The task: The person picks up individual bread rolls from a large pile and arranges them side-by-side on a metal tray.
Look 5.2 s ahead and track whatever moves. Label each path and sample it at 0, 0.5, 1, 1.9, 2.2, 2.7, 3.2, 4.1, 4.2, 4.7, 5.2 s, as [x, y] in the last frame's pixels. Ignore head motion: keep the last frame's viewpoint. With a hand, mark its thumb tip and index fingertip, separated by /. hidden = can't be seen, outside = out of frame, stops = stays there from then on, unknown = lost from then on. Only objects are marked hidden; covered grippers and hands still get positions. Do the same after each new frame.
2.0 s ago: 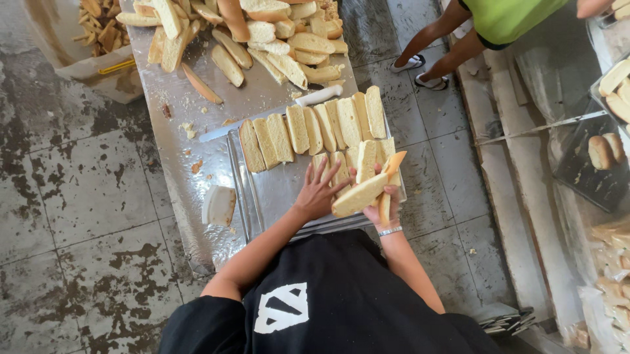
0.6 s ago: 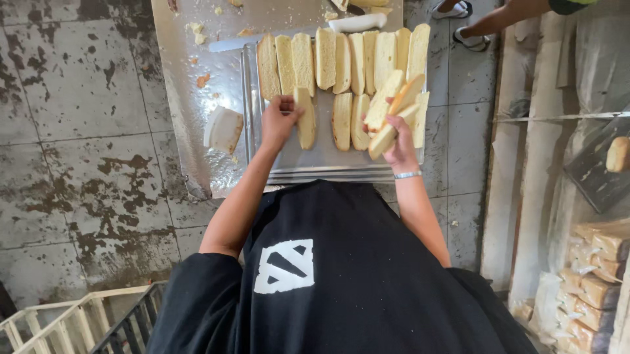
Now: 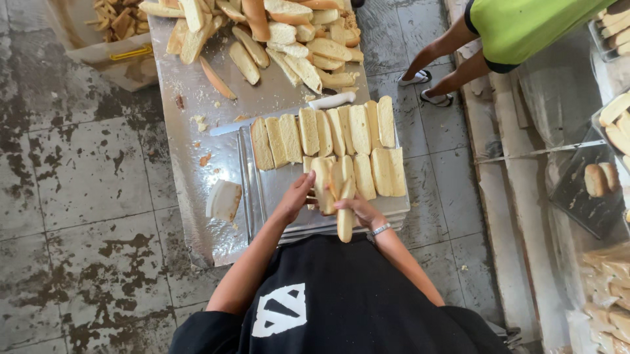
sliced bread roll: [322, 184] [323, 182] [305, 176] [307, 181] [302, 182] stops
sliced bread roll: hidden [305, 188] [284, 179] [297, 171] [293, 177] [286, 192] stops
sliced bread roll: [345, 211] [341, 210] [353, 199] [328, 195] [323, 198] [317, 196] [299, 183] [267, 189] stops
sliced bread roll: hidden hidden hidden hidden hidden hidden hidden [308, 179] [319, 181] [322, 186] [240, 176]
left hand: [316, 179]/[316, 182] [300, 177]/[314, 178] [297, 170]/[294, 163] [303, 178]/[293, 161] [301, 182]/[287, 168] [284, 197]/[273, 187] [298, 209]/[286, 193] [272, 201]/[259, 191] [274, 204]/[260, 192] [276, 196]/[264, 184] [245, 195]/[239, 192]
right hand: [338, 206]/[328, 188] [330, 204]/[321, 193] [349, 187]/[336, 180] [333, 181]/[324, 184] [331, 183]/[325, 185] [329, 186]/[320, 186] [304, 187]/[302, 178] [303, 190]/[305, 183] [313, 191]/[313, 183] [317, 196]/[317, 187] [275, 205]/[274, 186]

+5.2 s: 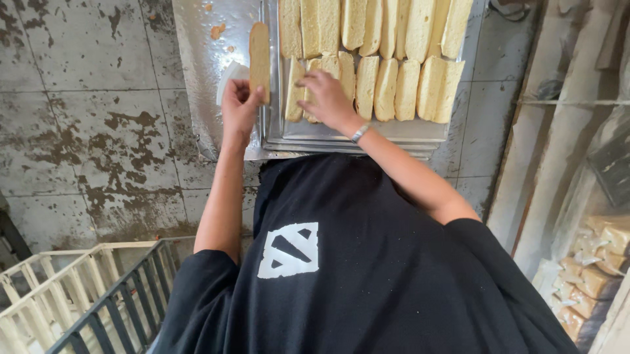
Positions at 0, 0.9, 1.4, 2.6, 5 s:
sliced bread roll: [294, 88] [372, 103] [454, 130] [461, 106] [483, 97]
sliced bread roll: [260, 62] [366, 98] [445, 124] [457, 82] [490, 61]
sliced bread roll: hidden hidden hidden [477, 82] [497, 78]
left hand: [263, 88]/[257, 83] [330, 73]/[329, 67] outside outside outside
right hand: [297, 108]/[299, 84] [396, 88]/[377, 77] [475, 123]/[465, 99] [485, 90]/[466, 59] [519, 83]/[508, 45]

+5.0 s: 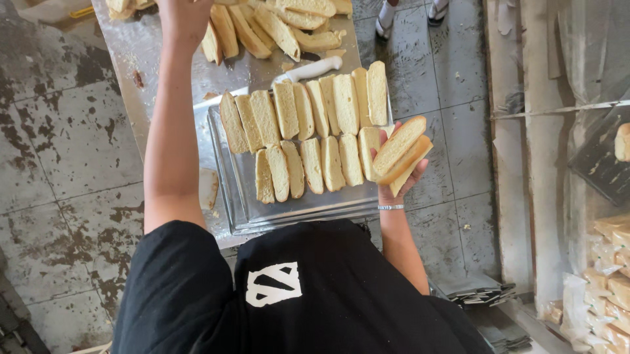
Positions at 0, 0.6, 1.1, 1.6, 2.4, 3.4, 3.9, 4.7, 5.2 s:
sliced bread roll: [403, 177] [395, 166] [409, 205] [420, 222] [415, 222] [391, 177] [393, 174] [383, 205] [378, 232]
sliced bread roll: [399, 146] [386, 139] [406, 177] [419, 199] [411, 197] [385, 152] [388, 152] [370, 182] [372, 204]
sliced bread roll: [409, 159] [399, 149] [416, 189] [427, 211] [422, 209] [397, 161] [400, 158] [384, 188] [385, 215]
sliced bread roll: hidden hidden hidden hidden hidden outside [232, 63] [226, 176] [231, 192]
sliced bread roll: hidden [178, 119] [167, 84] stops
left hand: outside/[195, 2] [165, 116]/[145, 107] [199, 40]/[200, 27] [213, 25]/[209, 22] [202, 39]/[184, 30] [229, 5]/outside unknown
right hand: [428, 163]/[412, 128] [417, 150]/[394, 116] [434, 194]/[421, 157] [443, 216]/[435, 183] [438, 211]/[425, 176] [411, 160]/[395, 133] [414, 160]/[400, 134] [398, 188]/[373, 160] [392, 213]/[377, 186]

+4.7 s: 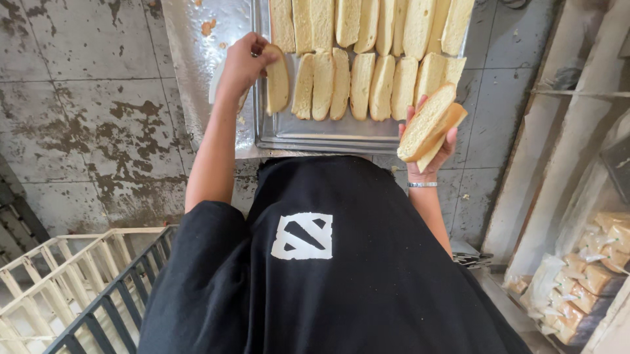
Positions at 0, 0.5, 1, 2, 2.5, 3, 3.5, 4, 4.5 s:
sliced bread roll: [433, 148] [416, 175] [396, 162] [402, 160] [402, 144] [400, 140] [383, 136] [351, 137] [353, 139]
sliced bread roll: [426, 121] [428, 156] [417, 141] [381, 148] [366, 142] [371, 142] [364, 145] [301, 145] [299, 148]
sliced bread roll: [440, 130] [432, 162] [400, 160] [425, 144] [425, 147] [426, 146] stops
sliced bread roll: [277, 79] [288, 97] stops
left hand: [275, 53]/[268, 45] [357, 116]/[355, 104] [390, 146]/[381, 138] [354, 147]/[356, 134] [338, 146]/[332, 133] [340, 146]/[341, 140] [346, 145]/[342, 135] [287, 136]/[286, 127] [334, 148]/[338, 135]
right hand: [457, 132]/[436, 98] [439, 158]/[428, 129] [399, 151]/[405, 137] [404, 144]/[414, 131] [395, 148]/[406, 132] [393, 142]/[405, 132] [371, 136]/[377, 117] [355, 147]/[362, 130] [360, 149]/[364, 136]

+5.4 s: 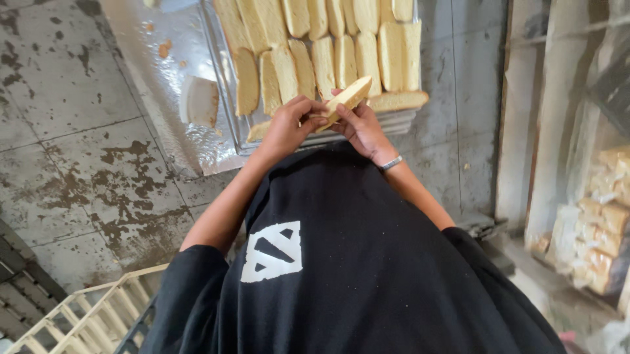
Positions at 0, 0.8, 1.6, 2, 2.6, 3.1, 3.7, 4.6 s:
metal baking tray: [321, 51] [321, 51] [321, 51] [321, 51] [321, 51] [321, 51] [321, 51] [338, 44]
sliced bread roll: [303, 69] [303, 69] [303, 69] [303, 69] [303, 69] [303, 69] [303, 69] [316, 67]
sliced bread roll: [285, 74] [285, 74] [285, 74] [285, 74] [285, 74] [285, 74] [285, 74] [300, 72]
sliced bread roll: [269, 83] [269, 83] [269, 83] [269, 83] [269, 83] [269, 83] [269, 83] [286, 76]
sliced bread roll: [345, 101] [331, 67] [340, 68] [354, 91] [339, 119] [340, 120] [341, 115] [334, 112]
sliced bread roll: [264, 130] [264, 130] [264, 130] [264, 130] [286, 126] [288, 130] [287, 128] [281, 124]
sliced bread roll: [246, 82] [246, 82] [246, 82] [246, 82] [246, 82] [246, 82] [255, 81] [259, 78]
left hand: [325, 121]/[323, 108] [307, 86]/[307, 79] [306, 85]/[308, 79] [219, 63]/[204, 47] [287, 120]/[287, 115] [306, 135]/[307, 128] [250, 91]/[242, 87] [242, 90]/[243, 111]
right hand: [344, 109]/[336, 97] [310, 93]/[315, 61] [316, 98]/[329, 58] [350, 93]/[349, 81] [346, 123]/[343, 122] [345, 124]/[353, 129] [374, 117]/[380, 105] [415, 78]/[412, 74]

